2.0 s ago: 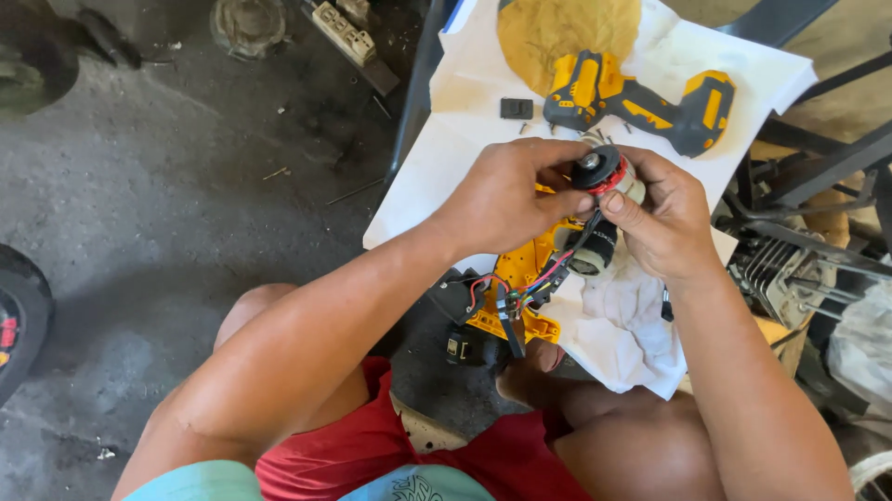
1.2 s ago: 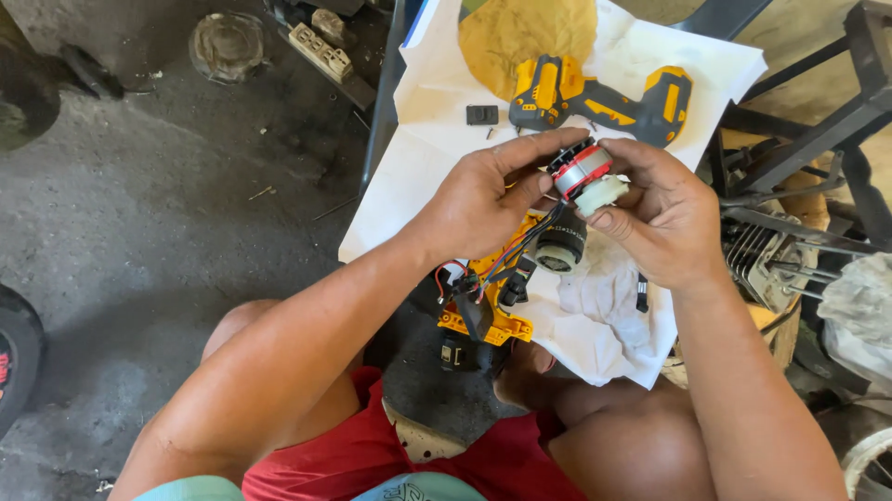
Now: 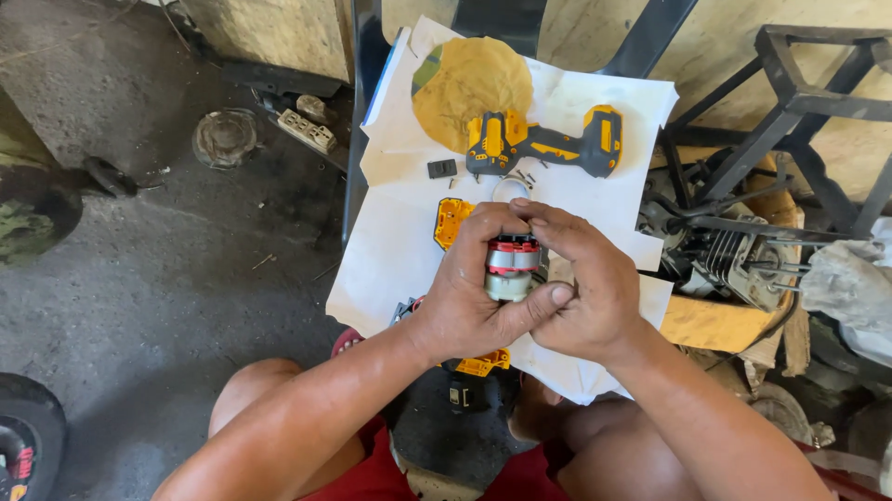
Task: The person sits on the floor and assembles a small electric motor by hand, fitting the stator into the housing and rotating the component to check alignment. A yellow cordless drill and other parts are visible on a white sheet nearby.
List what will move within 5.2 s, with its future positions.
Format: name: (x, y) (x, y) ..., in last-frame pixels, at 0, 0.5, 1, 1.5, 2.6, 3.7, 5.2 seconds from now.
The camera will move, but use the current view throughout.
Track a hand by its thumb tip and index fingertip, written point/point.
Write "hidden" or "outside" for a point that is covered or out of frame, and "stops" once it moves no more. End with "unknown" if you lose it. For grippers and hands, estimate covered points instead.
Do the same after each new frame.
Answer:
small electric motor assembly with red and silver stator, pale gear cap and attached wiring: (511, 264) (506, 258) (507, 224) (516, 220) (512, 228) (516, 230) (510, 221)
left hand: (559, 292)/(526, 230) (544, 264)/(510, 215) (551, 248)/(518, 187) (548, 244)/(512, 175) (504, 205)/(515, 191) (524, 213)/(526, 202) (487, 235)/(497, 196)
right hand: (518, 282)/(537, 226) (538, 251)/(525, 218) (534, 242)/(526, 188) (506, 236)/(545, 189) (519, 260)/(538, 194) (523, 269)/(538, 202) (532, 175)/(521, 195)

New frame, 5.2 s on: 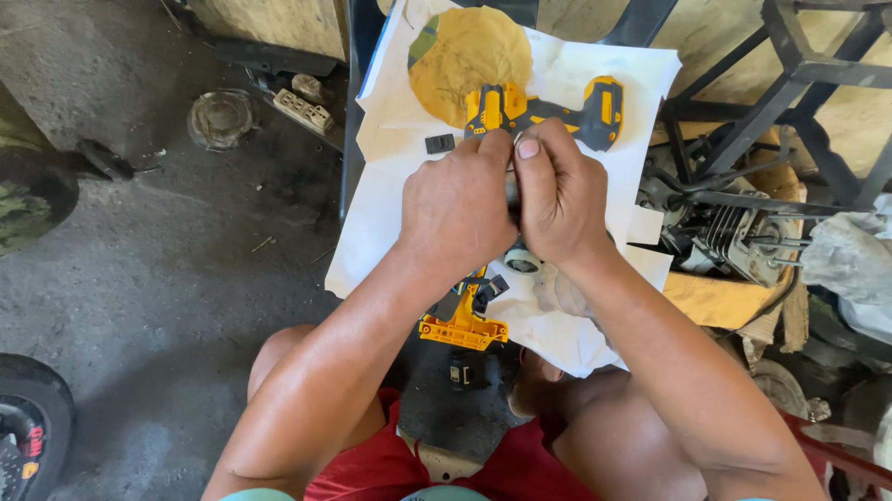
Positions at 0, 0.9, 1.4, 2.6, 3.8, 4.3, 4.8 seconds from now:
small electric motor assembly with red and silver stator, pale gear cap and attached wiring: (510, 188) (518, 183) (513, 196) (521, 205) (515, 214) (533, 208) (527, 216)
left hand: (487, 204)/(497, 163) (511, 211)/(510, 188) (492, 224)/(498, 179) (495, 232)/(508, 182) (497, 241)/(516, 184) (525, 240)/(544, 165) (519, 243)/(533, 184)
right hand: (532, 137)/(521, 160) (530, 177)/(534, 180) (506, 225)/(529, 157) (525, 227)/(534, 177) (528, 234)/(538, 190) (543, 241)/(558, 179) (535, 245)/(554, 187)

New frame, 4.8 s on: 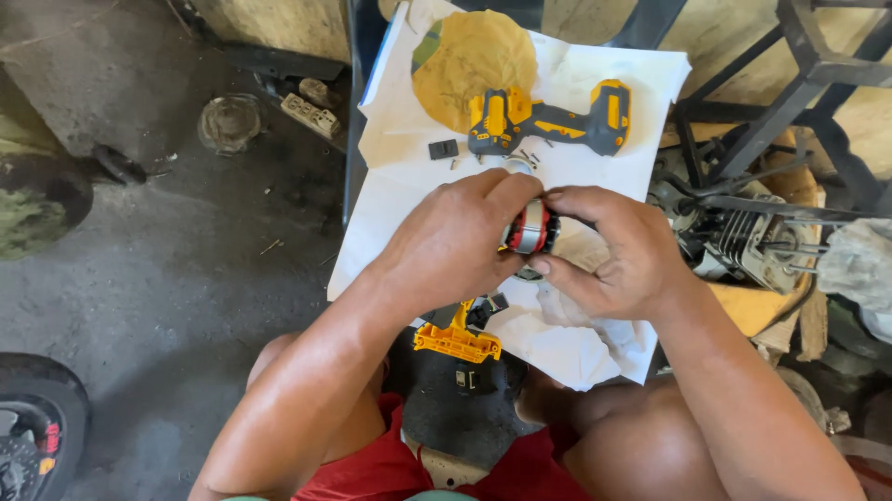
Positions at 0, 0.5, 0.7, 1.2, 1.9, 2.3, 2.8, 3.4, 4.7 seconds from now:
small electric motor assembly with red and silver stator, pale gear cap and attached wiring: (528, 227) (530, 232) (529, 233) (538, 236) (541, 239) (538, 236) (531, 233) (530, 223) (547, 206)
left hand: (521, 253)/(534, 194) (525, 267)/(534, 204) (522, 267)/(541, 203) (528, 259)/(555, 202) (522, 262)/(549, 200) (534, 270)/(543, 207) (525, 269)/(536, 199) (521, 256)/(534, 185) (552, 238)/(555, 165)
right hand: (536, 257)/(555, 198) (536, 263)/(558, 204) (542, 259)/(561, 213) (563, 263)/(569, 226) (558, 273)/(569, 203) (555, 259)/(560, 208) (537, 263)/(560, 210) (541, 247)/(549, 198) (585, 209)/(551, 168)

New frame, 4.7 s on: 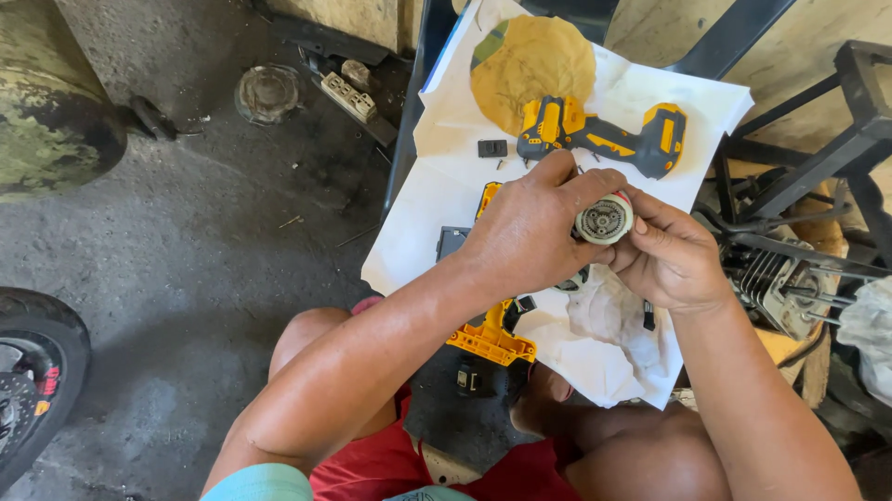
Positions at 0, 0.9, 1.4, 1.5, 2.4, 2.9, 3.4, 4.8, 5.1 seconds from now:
small electric motor assembly with red and silver stator, pale gear cap and attached wiring: (604, 217) (591, 198) (588, 209) (587, 212) (595, 221) (590, 231) (591, 234) (593, 219) (587, 210)
left hand: (606, 249)/(624, 177) (592, 153)/(604, 170) (614, 171)/(596, 203) (598, 167)/(582, 208) (598, 172)/(590, 201) (613, 181)/(610, 220) (611, 183)/(608, 222) (609, 168)/(603, 193) (599, 152)/(587, 179)
right hand: (638, 226)/(610, 181) (597, 223)/(607, 189) (580, 235)/(613, 205) (578, 235)/(609, 207) (594, 256)/(627, 206) (580, 271)/(625, 240) (584, 266)/(627, 234) (593, 252)/(630, 204) (590, 244)/(634, 197)

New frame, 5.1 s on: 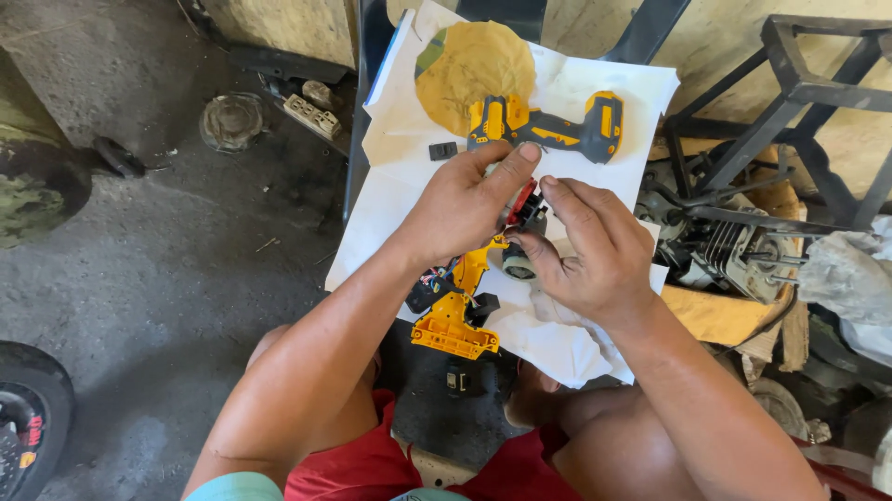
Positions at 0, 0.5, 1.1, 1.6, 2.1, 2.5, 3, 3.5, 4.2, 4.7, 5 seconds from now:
small electric motor assembly with red and silver stator, pale gear cap and attached wiring: (516, 198) (520, 199) (527, 202) (526, 207) (524, 201) (520, 208) (523, 210) (522, 217) (530, 205) stops
left hand: (522, 142)/(521, 169) (529, 150)/(526, 177) (557, 178)/(541, 198) (546, 174)/(541, 188) (548, 159)/(539, 184) (541, 166)/(532, 196) (542, 169)/(540, 201) (542, 170)/(540, 196) (548, 237)/(538, 183) (553, 248)/(543, 186) (546, 256)/(544, 192)
right hand: (515, 229)/(546, 180) (512, 235)/(551, 183) (528, 237)/(560, 192) (529, 239)/(558, 194) (523, 236)/(553, 188) (511, 241)/(545, 197) (520, 240)/(552, 201) (521, 249)/(552, 210) (540, 227)/(562, 198) (541, 236)/(568, 205) (538, 242)/(567, 206)

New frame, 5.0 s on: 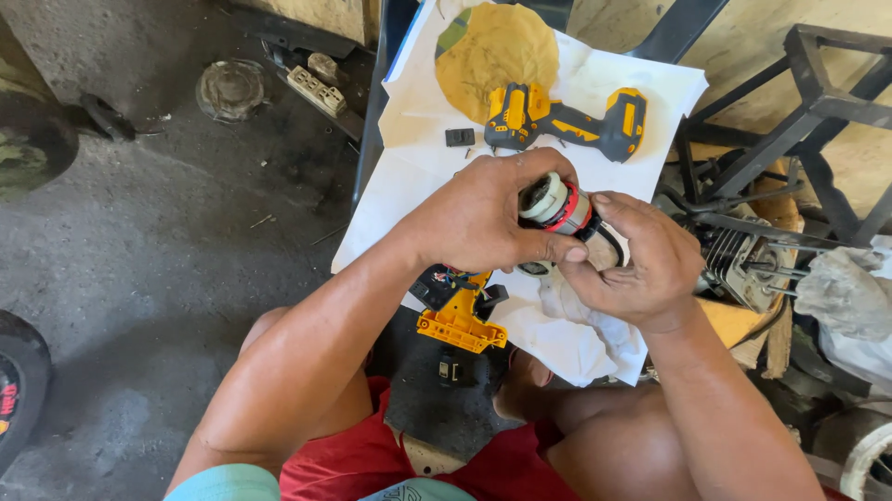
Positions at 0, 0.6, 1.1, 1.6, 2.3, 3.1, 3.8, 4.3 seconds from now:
left hand: (578, 254)/(578, 187) (598, 224)/(585, 202) (600, 201)/(573, 218) (599, 198)/(571, 210) (601, 228)/(578, 194) (584, 242)/(556, 199) (593, 244)/(566, 201) (592, 240)/(573, 195)
right hand: (567, 238)/(600, 204) (576, 228)/(609, 214) (570, 231)/(597, 212) (557, 247)/(604, 199) (579, 243)/(613, 193) (568, 249)/(591, 193) (583, 248)/(579, 214) (602, 233)/(579, 216)

